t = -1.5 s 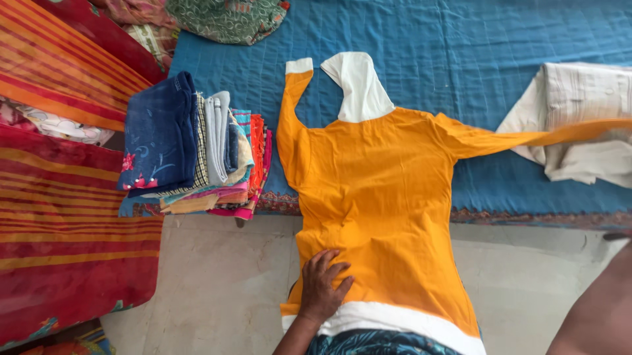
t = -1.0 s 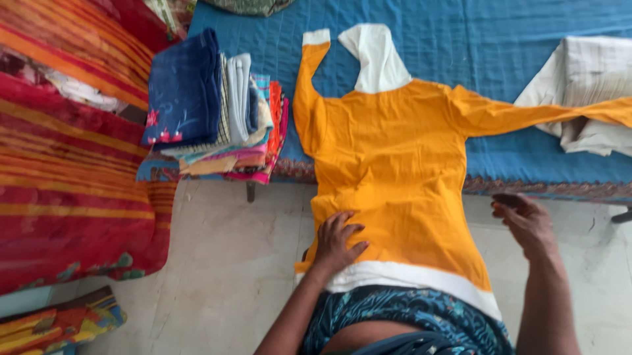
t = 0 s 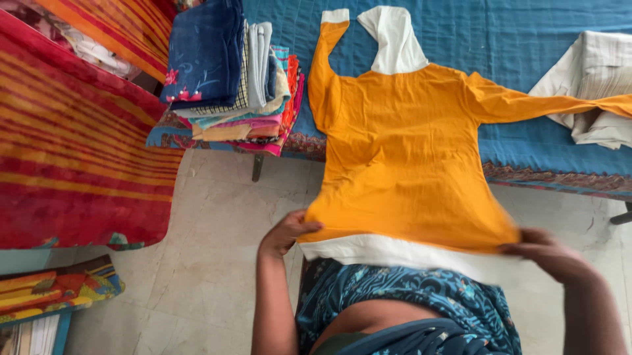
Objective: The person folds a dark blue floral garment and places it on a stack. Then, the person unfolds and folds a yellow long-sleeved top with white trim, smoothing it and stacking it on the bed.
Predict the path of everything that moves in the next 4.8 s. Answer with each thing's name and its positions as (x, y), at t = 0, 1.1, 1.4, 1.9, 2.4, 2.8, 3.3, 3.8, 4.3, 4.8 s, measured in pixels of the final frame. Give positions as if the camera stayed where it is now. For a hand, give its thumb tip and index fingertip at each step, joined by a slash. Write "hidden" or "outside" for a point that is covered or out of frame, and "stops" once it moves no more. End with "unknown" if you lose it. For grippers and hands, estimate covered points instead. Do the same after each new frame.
yellow long-sleeved top with white trim: (403, 158) (408, 146) (406, 151) (422, 148) outside (460, 25) (431, 97) (433, 113) (434, 113) (439, 106)
left hand: (322, 227)/(327, 218) (308, 215)/(318, 198) (317, 213)/(328, 199) (317, 195)/(332, 172) outside (329, 69)/(343, 65) (335, 157)/(334, 148) (337, 187)/(336, 185) (336, 185)/(332, 185) (349, 165)/(346, 157)
right hand: (508, 247)/(500, 236) (526, 200)/(524, 191) (486, 224)/(482, 220) (569, 221)/(569, 215) outside (564, 108)/(577, 89) (511, 176)/(506, 174) (507, 212)/(503, 214) (499, 215)/(500, 216) (518, 183)/(525, 181)

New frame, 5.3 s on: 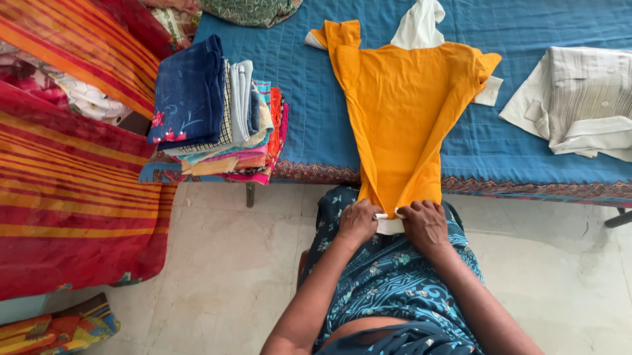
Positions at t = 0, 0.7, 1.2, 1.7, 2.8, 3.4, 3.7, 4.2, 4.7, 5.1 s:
yellow long-sleeved top with white trim: (405, 118) (398, 127) (408, 140) (400, 136) (390, 147) (383, 142) (383, 139) (387, 134) (385, 139) (386, 140)
left hand: (376, 218)/(382, 213) (332, 197)/(330, 193) (322, 227)/(314, 217) (389, 201)/(390, 201) (394, 222)/(397, 211) (394, 224)/(399, 211) (396, 223)/(400, 207) (406, 211)/(403, 195) (423, 231)/(416, 216) (420, 235)/(415, 220)
right hand: (403, 217)/(400, 213) (465, 201)/(467, 196) (504, 229)/(505, 225) (481, 187)/(485, 184) (477, 107)/(470, 114) (405, 90)/(403, 82) (420, 149)/(420, 143) (425, 225)/(426, 199) (458, 233)/(452, 218) (425, 230)/(429, 213)

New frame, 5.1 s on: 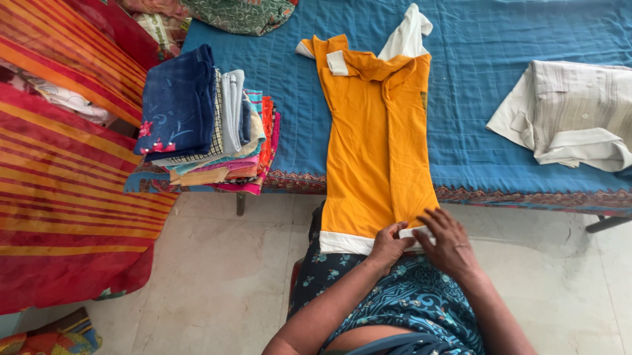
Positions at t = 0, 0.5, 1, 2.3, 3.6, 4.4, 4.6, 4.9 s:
left hand: (414, 239)/(409, 224) (410, 247)/(404, 231) (356, 138)/(354, 141) (337, 68)/(335, 70) (403, 221)/(402, 214) (357, 220)/(354, 212) (331, 226)/(316, 222) (333, 229)/(323, 230)
right hand: (419, 235)/(423, 218) (409, 221)/(407, 209) (391, 187)/(392, 179) (392, 191)/(384, 185) (414, 205)/(414, 197) (402, 225)/(401, 212) (402, 224)/(402, 212) (378, 225)/(376, 210)

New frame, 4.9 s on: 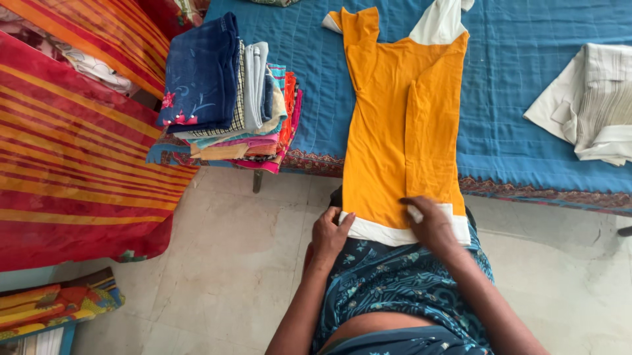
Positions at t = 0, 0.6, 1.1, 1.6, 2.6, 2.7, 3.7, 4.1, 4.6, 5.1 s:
yellow long-sleeved top with white trim: (405, 133) (409, 128) (412, 139) (422, 135) (434, 124) (432, 123) (419, 133) (420, 115) (426, 133) (423, 128)
left hand: (353, 215)/(343, 214) (354, 162)/(357, 164) (356, 117)/(344, 111) (417, 98)/(413, 90) (419, 223)/(417, 214) (405, 208)/(403, 202) (347, 43)/(342, 45) (385, 42)/(391, 31) (397, 190)/(396, 179) (417, 234)/(416, 222)
right hand: (400, 214)/(399, 199) (381, 206)/(379, 192) (388, 218)/(387, 215) (428, 234)/(425, 223) (429, 220)/(426, 204) (422, 221)/(423, 205) (420, 240)/(416, 233) (418, 231)/(417, 226) (420, 221)/(420, 214) (444, 172)/(450, 165)

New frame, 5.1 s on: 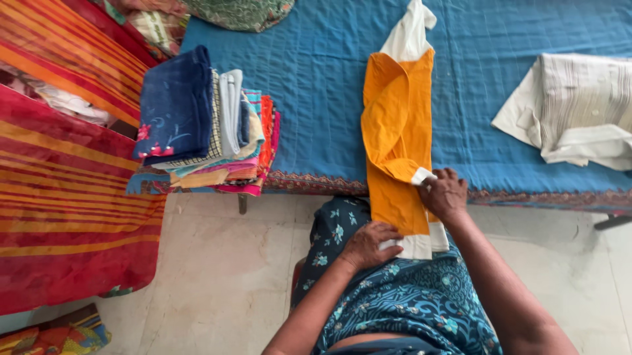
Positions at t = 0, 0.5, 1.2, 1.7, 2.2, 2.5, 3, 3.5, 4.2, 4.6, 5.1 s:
yellow long-sleeved top with white trim: (399, 143) (398, 151) (400, 153) (397, 153) (402, 153) (395, 150) (397, 149) (397, 151) (398, 152) (400, 156) (399, 147)
left hand: (400, 250)/(399, 238) (400, 246)/(398, 238) (399, 247)/(397, 239) (400, 243)/(397, 237) (396, 236)/(395, 233) (390, 230)/(392, 230) (390, 224)/(392, 216) (394, 237)/(398, 230) (400, 249)/(406, 243) (397, 247)/(404, 238) (397, 232)/(402, 230)
right hand: (423, 185)/(429, 178) (475, 175)/(473, 170) (429, 205)/(426, 201) (424, 205)/(427, 200) (450, 196)/(452, 191) (424, 214)/(427, 205) (406, 216)/(405, 210) (405, 120)/(422, 114) (394, 122)/(392, 124) (408, 139)/(413, 137) (416, 153)/(413, 150)

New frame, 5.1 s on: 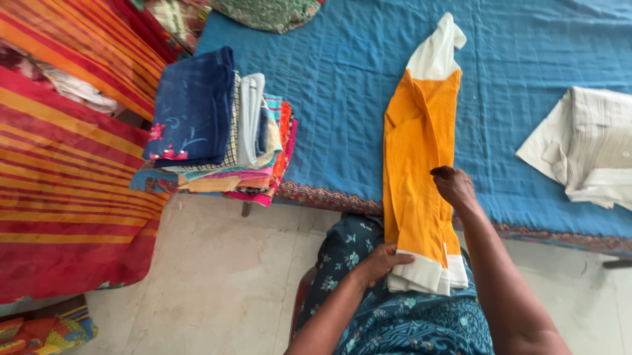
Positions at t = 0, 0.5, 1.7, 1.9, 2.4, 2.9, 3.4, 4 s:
left hand: (411, 259)/(416, 256) (405, 260)/(409, 269) (402, 241)/(412, 244) (391, 249)/(384, 241) (401, 255)/(386, 240) (403, 247)/(407, 242) (403, 232)/(406, 236) (409, 225)/(411, 235)
right hand: (435, 176)/(432, 171) (400, 135)/(401, 121) (426, 263)/(421, 245) (441, 256)/(432, 249) (421, 295)/(425, 263) (431, 267)/(425, 251) (433, 276)/(436, 265) (432, 281)/(432, 270)

